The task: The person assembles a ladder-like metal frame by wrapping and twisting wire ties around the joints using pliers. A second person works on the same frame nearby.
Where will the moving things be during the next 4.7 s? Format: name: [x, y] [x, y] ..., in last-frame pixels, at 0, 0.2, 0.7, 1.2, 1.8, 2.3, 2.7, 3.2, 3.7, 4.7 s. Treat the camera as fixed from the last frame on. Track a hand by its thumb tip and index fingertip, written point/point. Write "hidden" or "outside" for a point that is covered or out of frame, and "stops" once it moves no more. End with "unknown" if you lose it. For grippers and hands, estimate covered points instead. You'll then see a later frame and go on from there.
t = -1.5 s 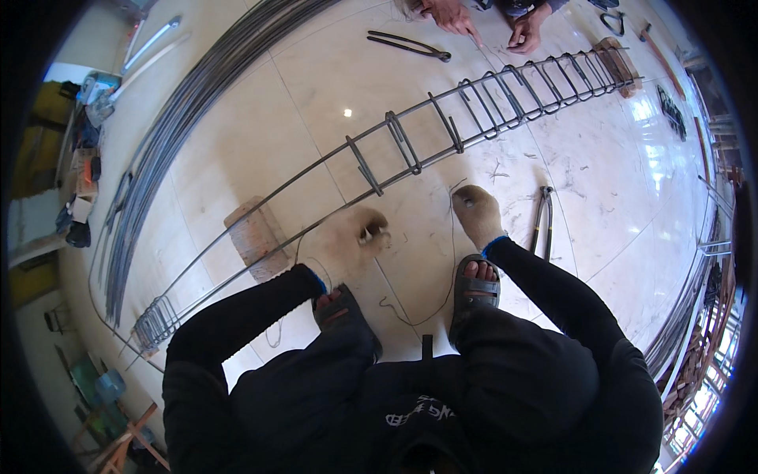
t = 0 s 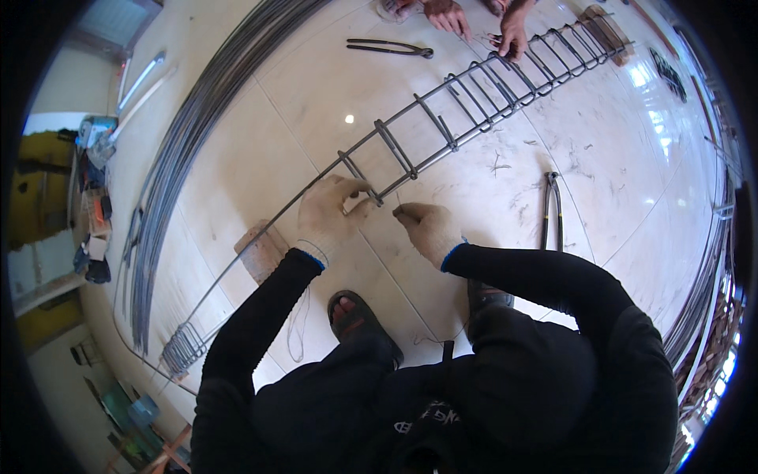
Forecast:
thin tie wire: hidden [394, 230] [418, 304] [433, 301] [436, 275] [445, 276] [457, 268] [456, 271] [452, 272] [456, 300]
left hand: [370, 202]/[366, 186] [388, 224]/[386, 210] [375, 225]/[374, 217] [379, 224]/[374, 208] [373, 194]/[362, 166] [373, 190]/[370, 183] [366, 195]/[366, 188] [371, 205]/[368, 192] [372, 202]/[372, 194] [375, 207]/[376, 200]
right hand: [400, 217]/[401, 214] [390, 232]/[390, 227] [388, 249]/[380, 270] [404, 252]/[392, 261] [397, 210]/[386, 218] [394, 216]/[387, 224] [389, 207]/[387, 216] [386, 208]/[385, 213] [388, 204]/[386, 214] [392, 215]/[391, 219]

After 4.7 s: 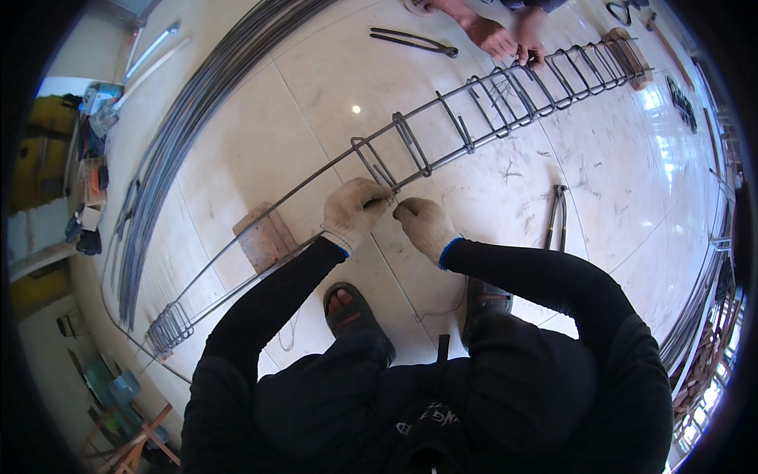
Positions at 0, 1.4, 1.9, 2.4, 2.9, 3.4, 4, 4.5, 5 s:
thin tie wire: [456, 302] [362, 251] [293, 221] [300, 180] [311, 172] [350, 232] [417, 280] [433, 283] [448, 280]
left hand: [382, 201]/[384, 194] [367, 184]/[369, 180] [373, 185]/[377, 195] [384, 202]/[379, 214] [382, 208]/[375, 221] [319, 208]/[303, 200] [377, 193]/[382, 184] [382, 193]/[383, 186] [381, 205]/[387, 196]
right hand: [398, 210]/[396, 215] [396, 214]/[397, 214] [388, 219]/[391, 216] [391, 217]/[389, 211] [380, 205]/[382, 212] [390, 205]/[391, 217] [392, 208]/[396, 220] [395, 214]/[396, 225] [399, 214]/[401, 222]

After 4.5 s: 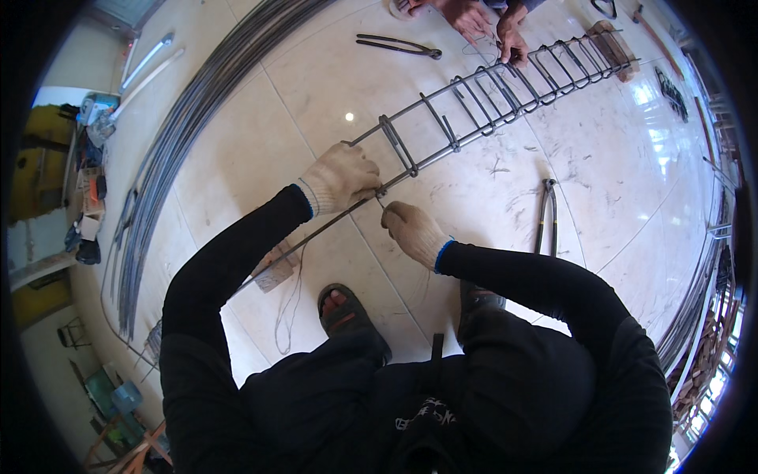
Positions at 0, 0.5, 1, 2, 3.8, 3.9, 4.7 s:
thin tie wire: [426, 281] [441, 277] [445, 279] [411, 267] [395, 217] [395, 213] hidden
right hand: [386, 214]/[388, 224] [390, 213]/[393, 221] [384, 216]/[387, 221] [371, 185]/[364, 192] [404, 207]/[413, 220] [406, 203]/[414, 216] [364, 184]/[370, 195]

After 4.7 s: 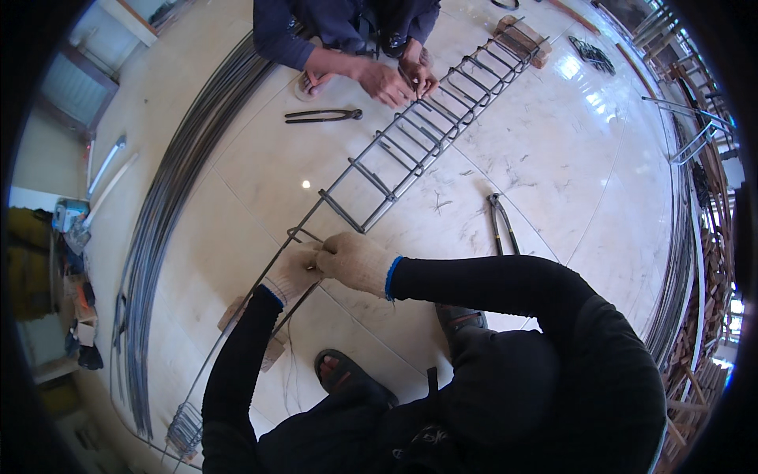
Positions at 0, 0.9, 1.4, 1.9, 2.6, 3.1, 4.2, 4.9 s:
black pincer pliers with yellow bands: [502, 225] [502, 225] [502, 226] [477, 238] [359, 296] [352, 296] [357, 290] [366, 284]
thin tie wire: hidden [342, 303] [348, 308] [341, 299] [341, 299] [340, 299] [341, 305] [379, 269]
left hand: [329, 271]/[333, 260] [326, 293]/[335, 284] [336, 297]/[324, 276] [317, 238]/[324, 244] [324, 230]/[333, 230] [326, 230]/[335, 233] [326, 240]/[331, 244] [341, 270]/[333, 275]
right hand: [318, 258]/[329, 266] [442, 238]/[443, 234] [503, 253]/[508, 245] [484, 254]/[479, 248] [396, 309]/[379, 301] [391, 308]/[377, 302] [373, 301]/[375, 308] [384, 298]/[401, 287]

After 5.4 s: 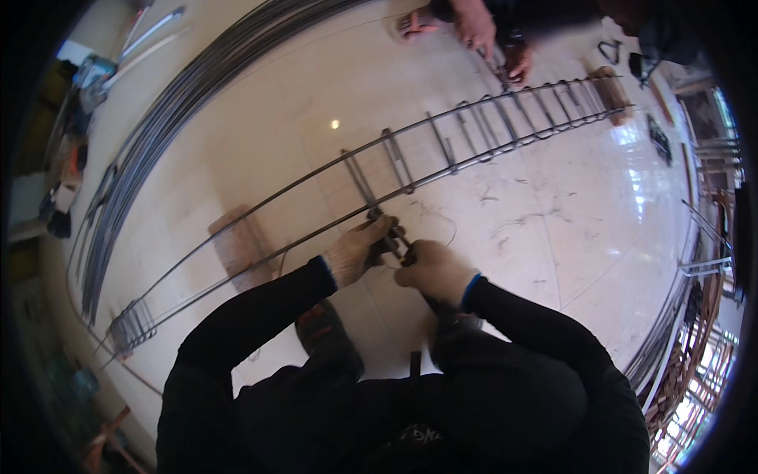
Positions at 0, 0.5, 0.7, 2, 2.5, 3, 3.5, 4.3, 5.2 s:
black pincer pliers with yellow bands: [397, 245] [401, 253] [397, 251] [399, 249] [398, 246] [399, 238] [396, 254] [392, 256] [391, 260]
thin tie wire: [443, 218] [443, 228] [436, 233] [381, 277] [376, 254] [448, 227] [447, 226] [415, 224] [343, 236]
left hand: [384, 218]/[396, 223] [388, 218]/[397, 234] [371, 232]/[380, 248] [371, 250]/[366, 253] [361, 171]/[361, 185] [351, 172]/[346, 177] [391, 214]/[398, 231] [403, 228]/[400, 244] [390, 220]/[400, 232]
right hand: [398, 273]/[411, 265] [411, 265]/[378, 274] [414, 259]/[374, 266] [412, 246]/[385, 251] [395, 258]/[389, 274] [410, 262]/[425, 254] [392, 278]/[399, 273] [382, 274]/[381, 285] [386, 272]/[380, 285]

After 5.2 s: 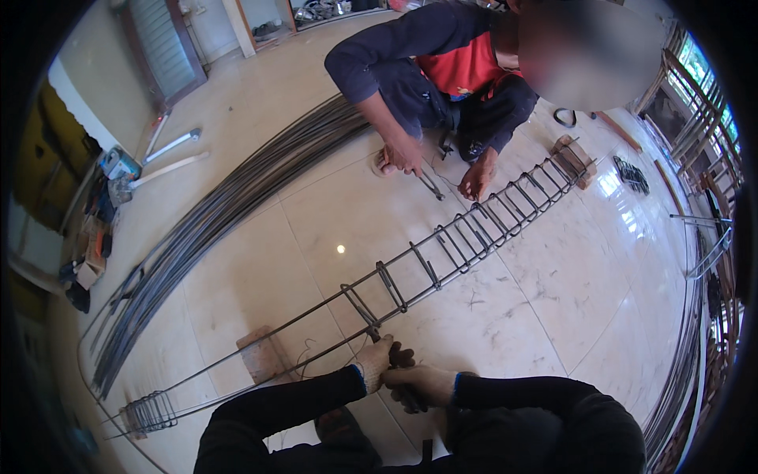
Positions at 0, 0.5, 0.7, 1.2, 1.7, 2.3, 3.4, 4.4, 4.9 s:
black pincer pliers with yellow bands: [394, 366] [396, 365] [402, 356] [398, 351] [406, 361] [397, 357] [392, 362] [384, 360] [381, 363]
thin tie wire: [353, 351] [363, 356] [374, 361] hidden hidden [381, 363] [430, 341] [368, 287] [353, 268]
left hand: [391, 334]/[401, 343] [388, 361]/[413, 384] [400, 402]/[389, 408] [414, 336]/[421, 359] [409, 344]/[419, 353] [354, 291]/[359, 297] [358, 286]/[365, 295] [361, 285]/[367, 295] [367, 336]/[358, 348]
right hand: [390, 376]/[387, 387] [390, 370]/[392, 383] [398, 376]/[408, 383] [396, 374]/[404, 386] [405, 359]/[404, 377] [401, 374]/[399, 376] [387, 395]/[393, 392] [379, 362]/[381, 382] [376, 358]/[379, 377]

